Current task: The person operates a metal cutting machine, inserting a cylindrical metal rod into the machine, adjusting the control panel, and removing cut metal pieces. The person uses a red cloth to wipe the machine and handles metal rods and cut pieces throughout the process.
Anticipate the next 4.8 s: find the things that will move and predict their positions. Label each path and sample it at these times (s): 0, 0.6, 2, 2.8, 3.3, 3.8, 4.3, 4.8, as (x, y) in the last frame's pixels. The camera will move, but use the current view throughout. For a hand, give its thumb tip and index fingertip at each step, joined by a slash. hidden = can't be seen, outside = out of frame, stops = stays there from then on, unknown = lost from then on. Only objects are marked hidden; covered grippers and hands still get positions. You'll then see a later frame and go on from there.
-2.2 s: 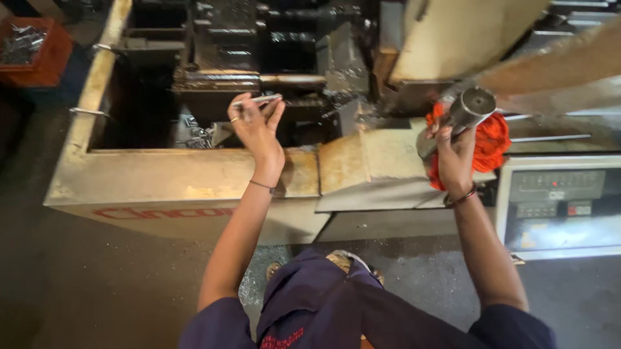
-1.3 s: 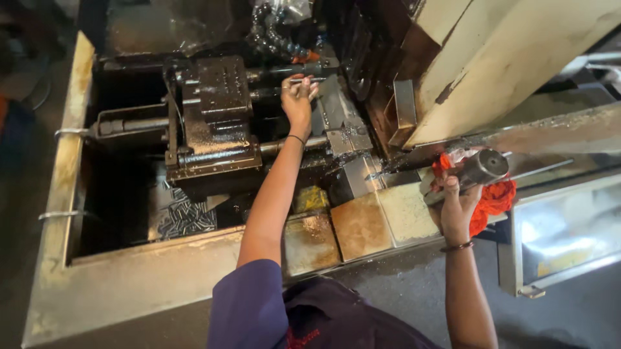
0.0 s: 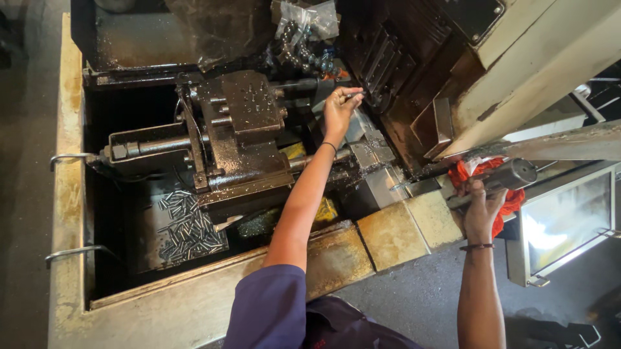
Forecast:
thick steel cylinder tool with wide head: (495, 181) (461, 183) (366, 121) (361, 122) (360, 119) (369, 144) (377, 152) (375, 158)
right hand: (476, 179)/(489, 173) (446, 192)/(457, 180) (363, 133)/(376, 113) (360, 135)/(372, 117) (360, 134)/(373, 118) (363, 156)/(379, 136) (373, 164)/(387, 146) (372, 170)/(385, 151)

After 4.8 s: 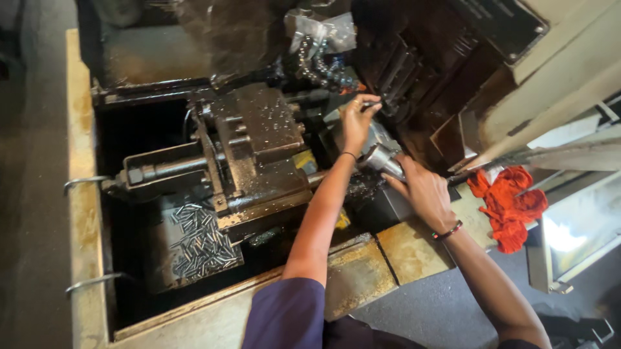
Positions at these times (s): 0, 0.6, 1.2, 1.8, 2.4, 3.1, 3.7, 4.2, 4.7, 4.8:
thick steel cylinder tool with wide head: (388, 165) (382, 150) (381, 130) (379, 126) (372, 150) (377, 170) (380, 174) (444, 198) (502, 212) (503, 213)
left hand: (383, 103)/(380, 97) (387, 106)/(384, 100) (382, 104)/(386, 98) (381, 99)/(385, 95) (385, 104)/(382, 98) (381, 105)/(382, 97) (382, 102)/(381, 95) (370, 89)/(369, 89) (377, 86)/(377, 83) (377, 88)/(378, 86)
right hand: (386, 177)/(398, 158) (377, 164)/(392, 142) (377, 142)/(391, 123) (373, 142)/(390, 128) (370, 162)/(384, 143) (376, 182)/(387, 162) (380, 187)/(391, 166) (434, 206)/(453, 196) (494, 203)/(496, 201) (498, 206)/(497, 204)

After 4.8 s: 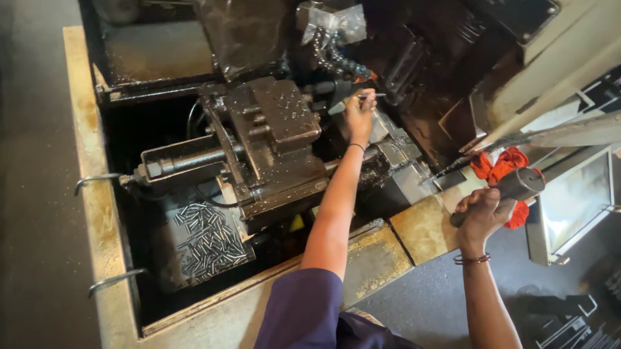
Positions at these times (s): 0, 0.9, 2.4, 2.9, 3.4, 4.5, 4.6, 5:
thick steel cylinder tool with wide head: (501, 195) (567, 147) (541, 143) hidden hidden hidden hidden hidden
left hand: (376, 81)/(376, 79) (492, 173)/(486, 170) (344, 82)/(347, 76) (367, 76)/(368, 70) (379, 78)/(375, 70) (373, 80)/(379, 79) stops
right hand: (496, 188)/(494, 187) (520, 154)/(538, 134) (540, 126)/(546, 121) unknown

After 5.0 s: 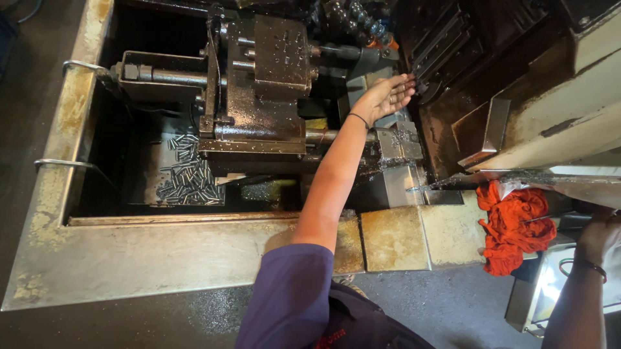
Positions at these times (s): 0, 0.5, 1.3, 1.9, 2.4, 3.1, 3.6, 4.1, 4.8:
thick steel cylinder tool with wide head: hidden hidden hidden (580, 201) outside stops
plastic-wrapped brown board: (563, 184) (563, 184) (563, 184) (563, 184) (437, 114) (437, 172) stops
left hand: (412, 69)/(422, 72) (408, 72)/(413, 71) (415, 72)/(417, 66) (383, 110)/(385, 108) (491, 222)/(505, 213) (481, 193)/(477, 177) (486, 189)/(482, 177) (487, 188)/(482, 176) (479, 185)/(476, 174)
right hand: (618, 186)/(597, 188) (613, 189)/(602, 184) (612, 194)/(607, 192) outside (576, 127)/outside (426, 82)/(429, 82) (413, 77)/(414, 74) (414, 75)/(415, 70) (402, 79)/(402, 70)

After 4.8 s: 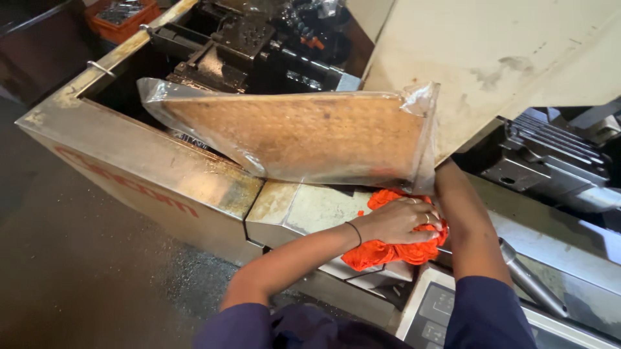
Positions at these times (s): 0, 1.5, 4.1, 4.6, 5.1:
left hand: (432, 237)/(437, 228) (419, 244)/(426, 224) (383, 213)/(372, 195) (385, 217)/(379, 197) (391, 216)/(386, 198)
right hand: (392, 121)/(396, 114) outside unknown

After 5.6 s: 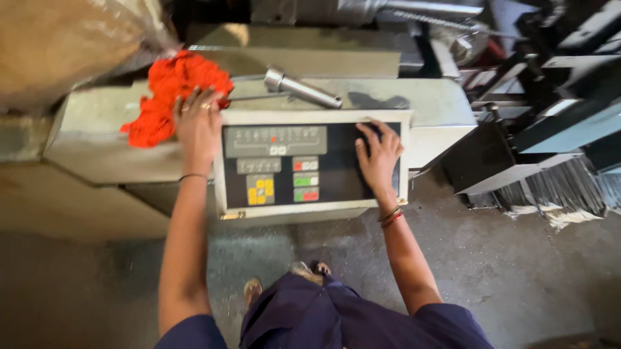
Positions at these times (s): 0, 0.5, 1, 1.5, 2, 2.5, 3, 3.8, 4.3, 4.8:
left hand: (216, 103)/(218, 93) (257, 180)/(215, 157) (264, 192)/(217, 166) (268, 197)/(220, 165) (268, 200)/(221, 167) (268, 201)/(221, 168) (269, 200)/(222, 167) (268, 199)/(221, 166) (263, 200)/(217, 166) (257, 202)/(209, 170)
right hand: (357, 141)/(360, 126) (363, 140)/(363, 128) (324, 183)/(318, 178) (329, 179)/(324, 173) (303, 159)/(300, 152) (302, 157)/(298, 150) (305, 155)/(302, 150) (348, 152)/(344, 147) (355, 159)/(351, 154) (348, 164)/(344, 159)

